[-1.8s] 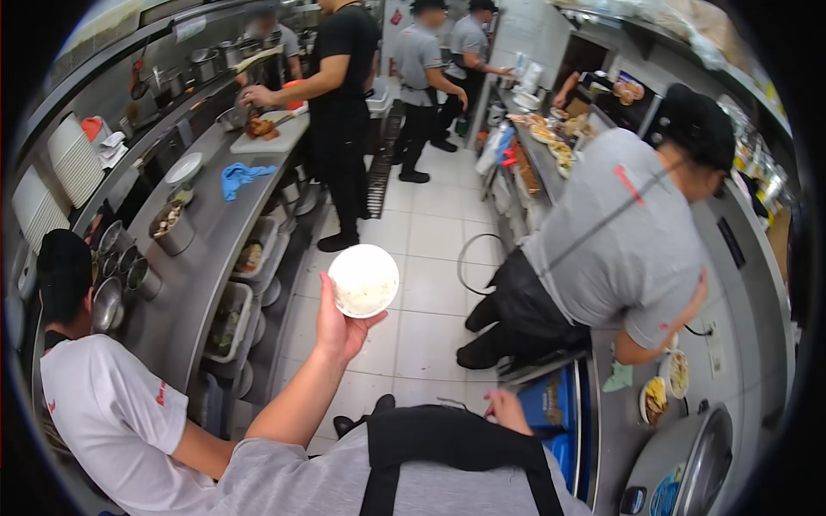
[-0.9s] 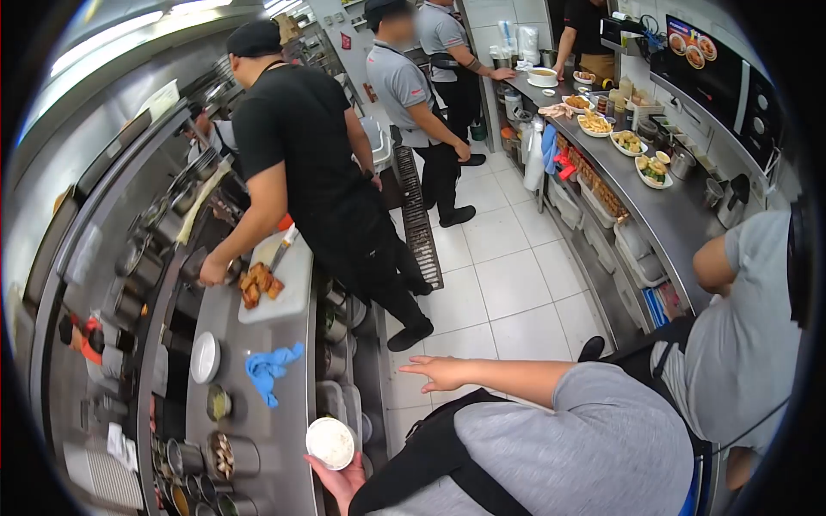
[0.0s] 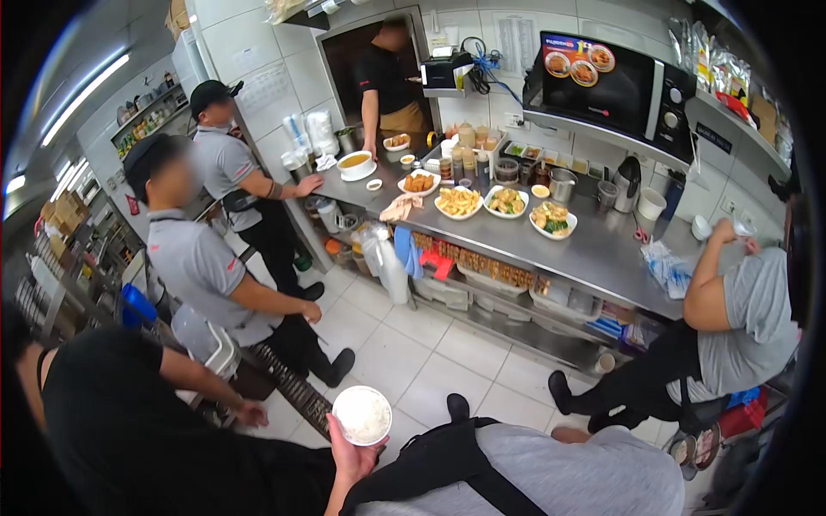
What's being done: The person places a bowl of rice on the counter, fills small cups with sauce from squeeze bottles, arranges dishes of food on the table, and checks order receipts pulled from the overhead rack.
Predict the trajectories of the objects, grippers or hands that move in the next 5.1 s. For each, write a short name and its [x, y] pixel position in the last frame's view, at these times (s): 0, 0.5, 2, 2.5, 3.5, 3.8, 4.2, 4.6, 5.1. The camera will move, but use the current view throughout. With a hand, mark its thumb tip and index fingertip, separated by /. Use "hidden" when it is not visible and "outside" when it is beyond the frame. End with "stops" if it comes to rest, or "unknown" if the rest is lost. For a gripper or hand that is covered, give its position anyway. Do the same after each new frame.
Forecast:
white bowl of rice: [361, 415] [320, 313] [335, 177] [362, 160] stops
paper order receipt: hidden hidden [379, 56] [357, 129] [323, 142] [321, 153] [320, 139] [325, 146] [316, 149]
left hand: [324, 415]/[356, 402] [293, 310]/[316, 303] [324, 168]/[333, 173] [346, 151]/[350, 140] [320, 139]/[319, 137] [323, 151]/[319, 151] [319, 138]/[318, 137] [321, 141]/[323, 140] [319, 150]/[319, 148]
right hand: [550, 433]/[549, 432] [423, 259]/[426, 255] [380, 56]/[382, 48] [357, 132]/[360, 124] [347, 167]/[350, 166] [351, 168]/[353, 171] [352, 169]/[354, 171] [382, 188]/[385, 191] [400, 198]/[401, 207]

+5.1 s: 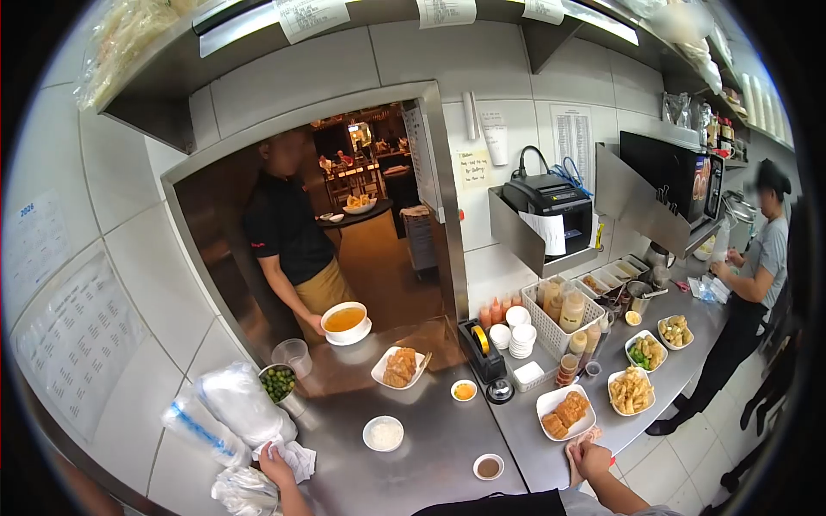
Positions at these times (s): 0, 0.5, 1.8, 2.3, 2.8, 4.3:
paper order receipt: [266, 450] [273, 443] [249, 452] [265, 438] [270, 449] hidden
left hand: [275, 449]/[268, 445] [279, 446]/[270, 439] [290, 464]/[258, 454] [275, 448]/[264, 436] [273, 455]/[259, 443] [497, 485]/[502, 488]
right hand: [571, 450]/[582, 456] [573, 449]/[583, 456] [573, 446]/[582, 456] [571, 446]/[581, 455] [572, 447]/[582, 456] [590, 456]/[592, 451]

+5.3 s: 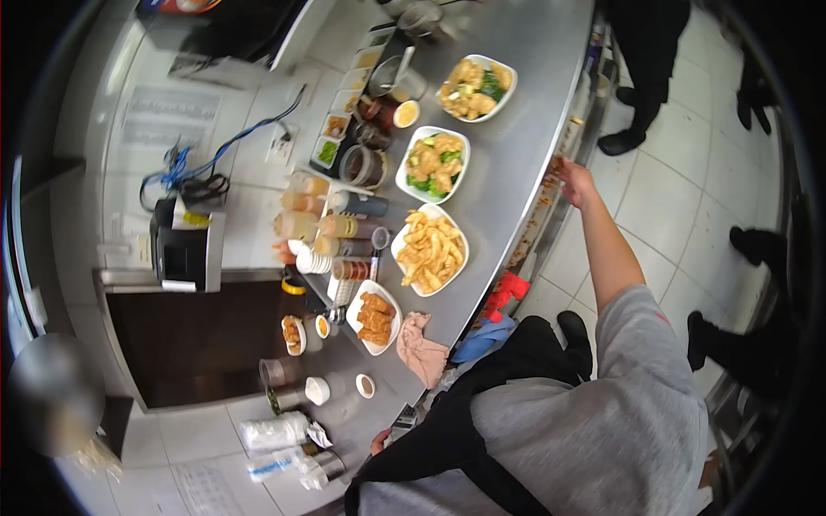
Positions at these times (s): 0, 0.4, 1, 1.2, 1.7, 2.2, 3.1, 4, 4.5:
white bowl of rice: [316, 390] [316, 390] [316, 390] [316, 390] [316, 390] [300, 386] stops
small wooden marker stick: hidden [574, 168] [310, 386] [293, 394] [277, 392] stops
small white sauce cup: [365, 386] [365, 386] [365, 386] [365, 386] [365, 386] [365, 386] [364, 386] [335, 345] [335, 345]
left hand: [389, 435]/[384, 428] [411, 456]/[411, 455] [341, 439]/[340, 439] [342, 443]/[344, 443] [341, 425]/[340, 415] [319, 396]/[317, 388] [374, 395]/[339, 386] [343, 374]/[314, 365] [357, 426]/[339, 417]
right hand: [564, 156]/[559, 161] [590, 157]/[592, 156] [337, 363]/[338, 363] [306, 380]/[310, 378] [315, 400]/[316, 376] [348, 430]/[351, 423] [404, 360]/[408, 357] [306, 280]/[295, 259] [297, 277]/[289, 261]

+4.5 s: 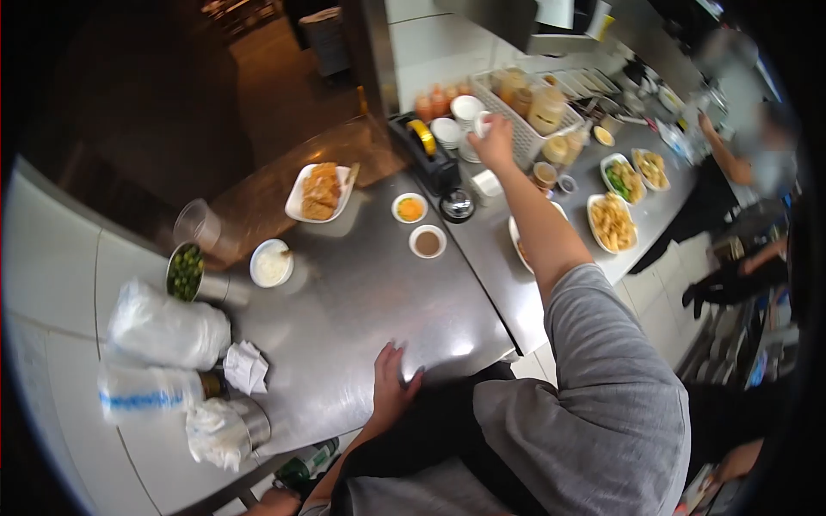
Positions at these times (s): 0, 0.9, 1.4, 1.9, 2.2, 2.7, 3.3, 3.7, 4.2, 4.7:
small white sauce cup: [483, 125] [452, 276] [453, 281] [448, 273] stops
left hand: [421, 373]/[400, 348] [451, 338]/[436, 310] [459, 308]/[453, 289] [453, 297]/[444, 273] [452, 297]/[444, 278] [452, 296]/[443, 280] [450, 295]/[440, 285] [449, 296]/[433, 282] stops
right hand: [469, 136]/[487, 118] [448, 304]/[455, 284] [481, 193]/[495, 179] [494, 183]/[495, 175] [500, 187]/[502, 186] [502, 183]/[503, 178] [540, 79]/[545, 66] [520, 101]/[527, 93] [516, 106]/[526, 92] [532, 107]/[553, 87]

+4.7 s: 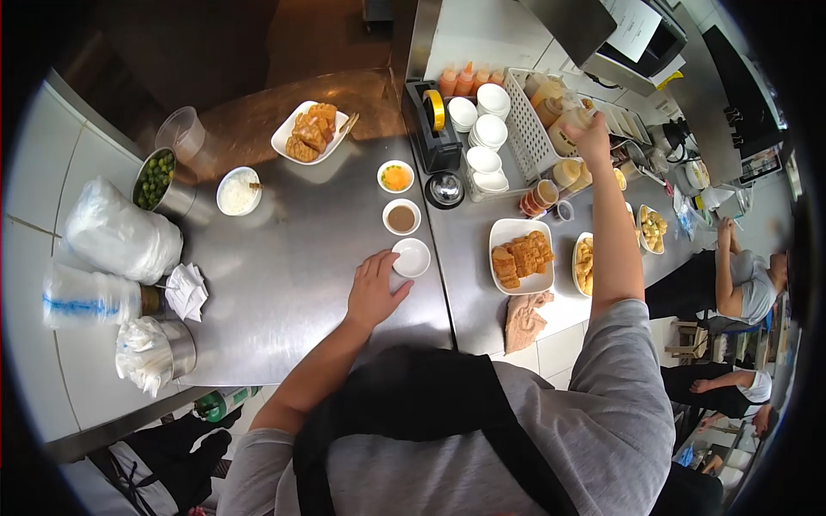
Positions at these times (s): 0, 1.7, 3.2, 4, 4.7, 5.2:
small white sauce cup: [483, 160] [483, 160] [408, 321] [407, 324] [415, 298] [415, 295]
large labeled squeeze bottle of brown sauce: [569, 129] [450, 285] [489, 330] [478, 336] [572, 150] [570, 131]
right hand: [561, 123]/[591, 113] [441, 319]/[459, 274] [498, 347]/[477, 310] [485, 356]/[483, 328] [564, 175]/[596, 135] [579, 153]/[590, 148]

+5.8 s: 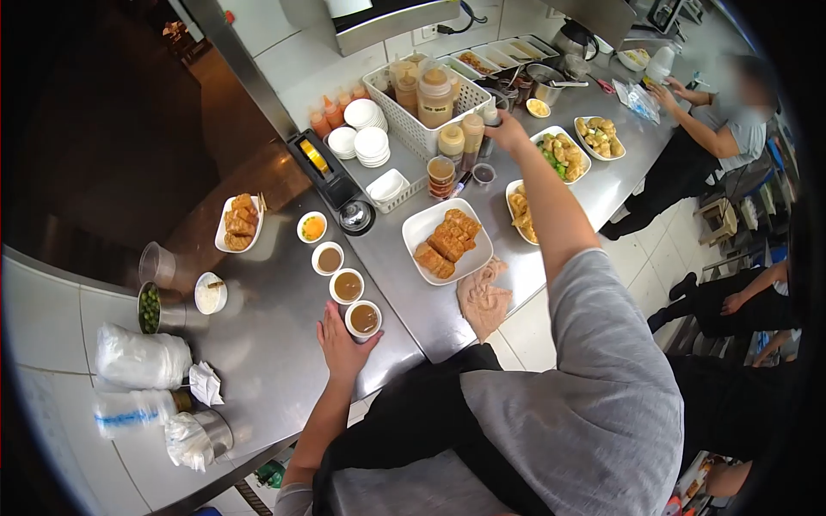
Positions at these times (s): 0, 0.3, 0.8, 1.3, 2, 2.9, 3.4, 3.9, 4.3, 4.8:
slim squeeze bottle of dark sauce: [489, 126] [543, 116] [604, 162] [622, 184] [629, 174] [548, 147] [486, 133] stops
slim squeeze bottle of reddish-brown sauce: [471, 139] [471, 139] [471, 139] [471, 139] [471, 139] [472, 137] [616, 129] [627, 158] [643, 152] [631, 162]
right hand: [480, 129]/[494, 110] [535, 105]/[548, 104] [588, 175]/[594, 160] [601, 163]/[610, 152] [615, 150]/[629, 147] [469, 140]/[477, 117] [598, 118]/[607, 105] [608, 161]/[613, 151] [625, 147]/[636, 140] [619, 137]/[630, 142]

